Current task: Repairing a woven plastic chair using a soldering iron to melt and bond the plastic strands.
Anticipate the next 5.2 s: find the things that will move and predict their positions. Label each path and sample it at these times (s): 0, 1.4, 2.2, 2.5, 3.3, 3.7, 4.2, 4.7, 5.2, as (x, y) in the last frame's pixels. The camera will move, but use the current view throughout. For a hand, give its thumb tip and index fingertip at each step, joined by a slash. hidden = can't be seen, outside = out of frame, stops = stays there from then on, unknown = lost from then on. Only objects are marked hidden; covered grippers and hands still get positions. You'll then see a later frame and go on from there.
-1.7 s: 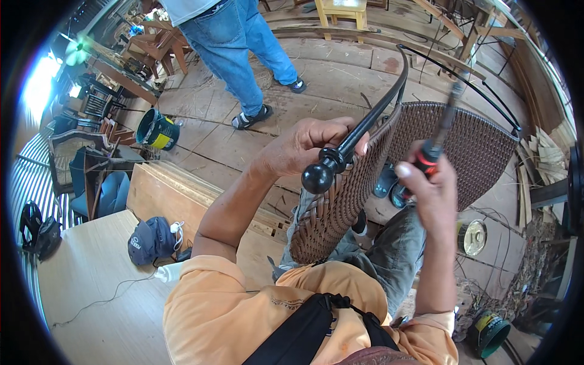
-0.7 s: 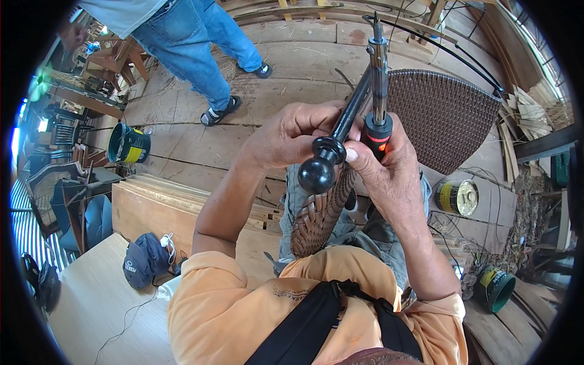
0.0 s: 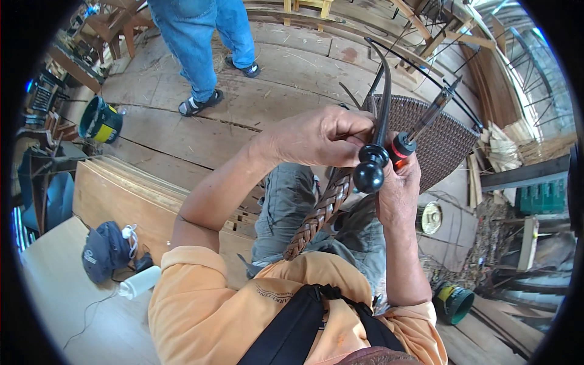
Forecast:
red and black soldering iron: (405, 142) (432, 155) (420, 196) (409, 204) (395, 192) (395, 194) (401, 210) (392, 195) (387, 193)
brown woven chair with black frame: (391, 128) (395, 136) (399, 147) (396, 149) (389, 152) (387, 151) (392, 150) stops
left hand: (365, 163)/(367, 158) (353, 153)/(340, 159) (346, 150)/(351, 141) (348, 151)/(347, 137) (345, 146)/(339, 139) (345, 148)/(339, 140) (336, 155)/(333, 140) (345, 144)/(337, 144) (343, 143)/(335, 143)
right hand: (374, 152)/(380, 146) (416, 155)/(409, 153) (416, 205)/(418, 193) (405, 217)/(413, 198) (393, 205)/(400, 185) (392, 206)/(398, 188) (396, 223)/(403, 207) (389, 207)/(396, 189) (385, 205)/(391, 187)

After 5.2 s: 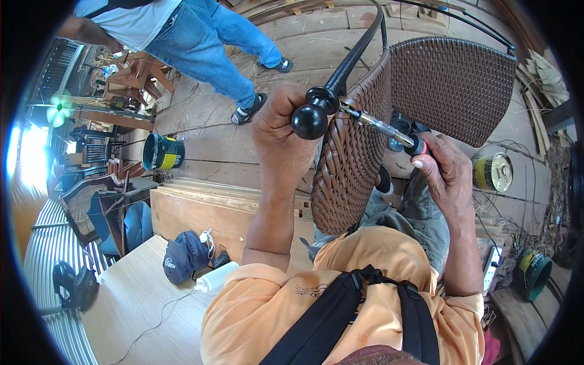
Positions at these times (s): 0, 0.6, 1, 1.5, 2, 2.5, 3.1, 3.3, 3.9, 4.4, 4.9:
red and black soldering iron: (413, 145) (420, 147) (416, 149) (417, 151) (445, 101) (380, 83) (378, 86) (378, 87) (374, 91) (378, 96) (395, 73)
brown woven chair with black frame: (388, 96) (386, 98) (386, 97) (387, 96) (383, 96) (396, 77) (392, 77) (392, 78) (391, 77) (395, 69) (408, 66)
left hand: (330, 105)/(315, 108) (328, 103)/(317, 108) (329, 102)/(316, 108) (331, 104)/(316, 105) (329, 110)/(320, 94) (324, 100)/(325, 105) (334, 116)/(341, 109) (333, 121)/(352, 111) (338, 124)/(350, 112) (335, 124)/(345, 112) (335, 128)/(331, 113)
right hand: (411, 160)/(419, 138) (416, 164)/(427, 136) (410, 167)/(420, 143) (412, 167)/(422, 145) (409, 120)/(408, 101) (345, 105)/(346, 99) (345, 110)/(348, 101) (346, 113)/(350, 101) (340, 116)/(347, 108) (340, 126)/(355, 89) (364, 107)/(376, 87)

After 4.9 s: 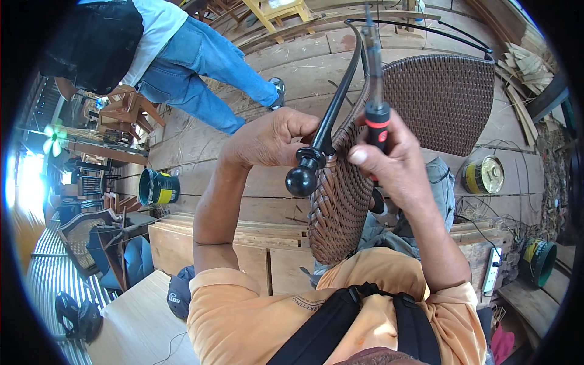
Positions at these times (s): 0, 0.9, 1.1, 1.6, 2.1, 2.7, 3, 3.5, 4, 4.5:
brown woven chair with black frame: (389, 102) (337, 133) (343, 156) (352, 145) (396, 132) (394, 129) (336, 140) (369, 142) (346, 142) (316, 116)
left hand: (324, 172)/(320, 154) (318, 138)/(328, 130) (335, 133)/(344, 119) (343, 137)/(349, 124) (381, 162)/(382, 169) (388, 170)/(386, 175) (362, 151)/(364, 153) (358, 76)/(371, 88) (330, 112)/(333, 107) (338, 158)/(329, 156)
right hand: (350, 148)/(360, 125) (352, 143)/(365, 111) (354, 147)/(374, 105) (357, 144)/(383, 103) (349, 151)/(365, 111) (342, 160)/(358, 117) (352, 157)/(369, 113) (355, 151)/(382, 104) (344, 155)/(381, 108) (355, 148)/(373, 109)

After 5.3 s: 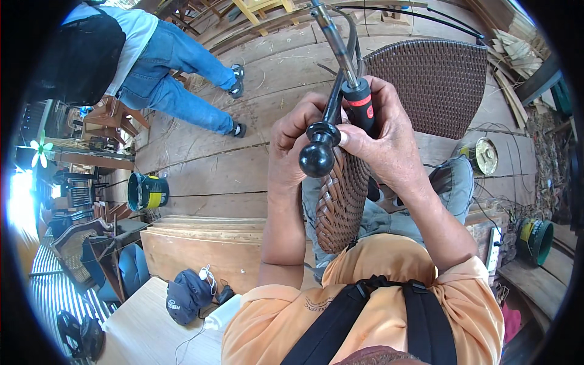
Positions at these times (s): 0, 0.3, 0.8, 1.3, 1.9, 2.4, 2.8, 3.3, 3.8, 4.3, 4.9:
red and black soldering iron: (356, 89) (357, 92) (420, 102) (385, 94) (400, 81) (379, 91) (374, 91) (376, 94) (367, 96) (418, 181) (408, 176)
brown woven chair with black frame: (379, 80) (379, 81) (370, 101) (367, 94) (372, 95) (396, 91) (392, 89) (393, 91) (389, 89) (382, 111) (379, 109)
left hand: (327, 129)/(326, 137) (329, 130)/(323, 138) (326, 130)/(320, 136) (329, 127)/(324, 135) (328, 127)/(334, 133) (315, 134)/(323, 122) (321, 133)/(320, 123) (330, 131)/(316, 122) (328, 133)/(312, 127) (328, 132)/(312, 129) (331, 133)/(314, 134)
right hand: (331, 130)/(352, 89) (331, 130)/(354, 89) (371, 120)/(372, 109) (350, 113)/(351, 116) (361, 102)/(365, 107) (347, 117)/(353, 120) (345, 120)/(351, 120) (353, 125)/(355, 121) (344, 127)/(355, 111) (414, 198)/(419, 174) (407, 196)/(412, 169)

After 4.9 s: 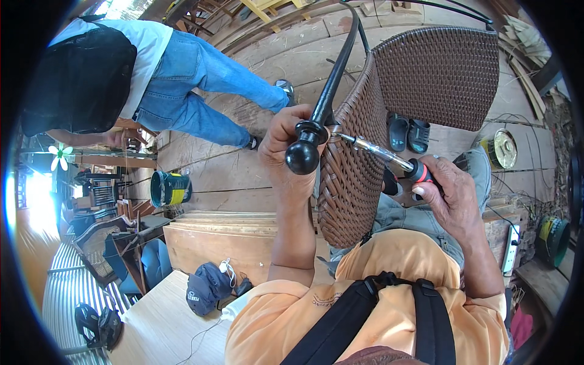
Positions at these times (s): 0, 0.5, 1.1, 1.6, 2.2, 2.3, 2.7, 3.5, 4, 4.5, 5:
red and black soldering iron: (414, 170) (417, 166) (424, 165) (414, 174) (403, 190) (399, 194) (388, 198) (403, 101) (363, 95) (360, 100) (357, 102)
brown woven chair with black frame: (378, 102) (378, 101) (379, 100) (378, 101) (379, 101) (379, 100) (380, 102) (373, 96) (383, 82) (378, 86) (376, 88)
left hand: (331, 129)/(314, 131) (331, 128)/(314, 130) (333, 129)/(315, 130) (330, 129)/(314, 129) (326, 130)/(312, 130) (327, 131)/(313, 129) (328, 135)/(313, 129) (310, 136)/(315, 130) (320, 133)/(311, 130) (323, 136)/(313, 130) (319, 145)/(320, 132)
right hand: (413, 191)/(420, 163) (416, 187)/(424, 157) (422, 188)/(432, 156) (412, 195)/(419, 167) (407, 208)/(406, 194) (405, 209)/(399, 203) (395, 209)/(387, 216) (370, 130)/(382, 123) (330, 126)/(343, 117) (325, 134)/(339, 119) (320, 138)/(336, 120)

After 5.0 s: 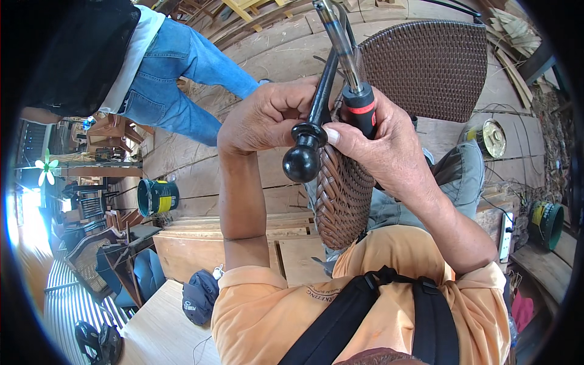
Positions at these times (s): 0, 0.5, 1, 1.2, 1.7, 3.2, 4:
red and black soldering iron: (358, 96) (361, 93) (369, 91) (364, 96) stops
brown woven chair with black frame: (377, 80) (383, 75) (386, 72) (385, 72) (387, 74) (380, 71) (380, 71)
left hand: (319, 141)/(319, 128) (322, 139)/(325, 122) (320, 139)/(332, 117) (320, 140)/(329, 119) (313, 145)/(323, 121) (320, 131)/(299, 122) (319, 134)/(297, 122)
right hand: (321, 134)/(335, 115) (328, 131)/(343, 111) (332, 120)/(346, 105) (324, 128)/(346, 108) (322, 131)/(346, 106) (325, 125)/(350, 105) (323, 126)/(346, 104)

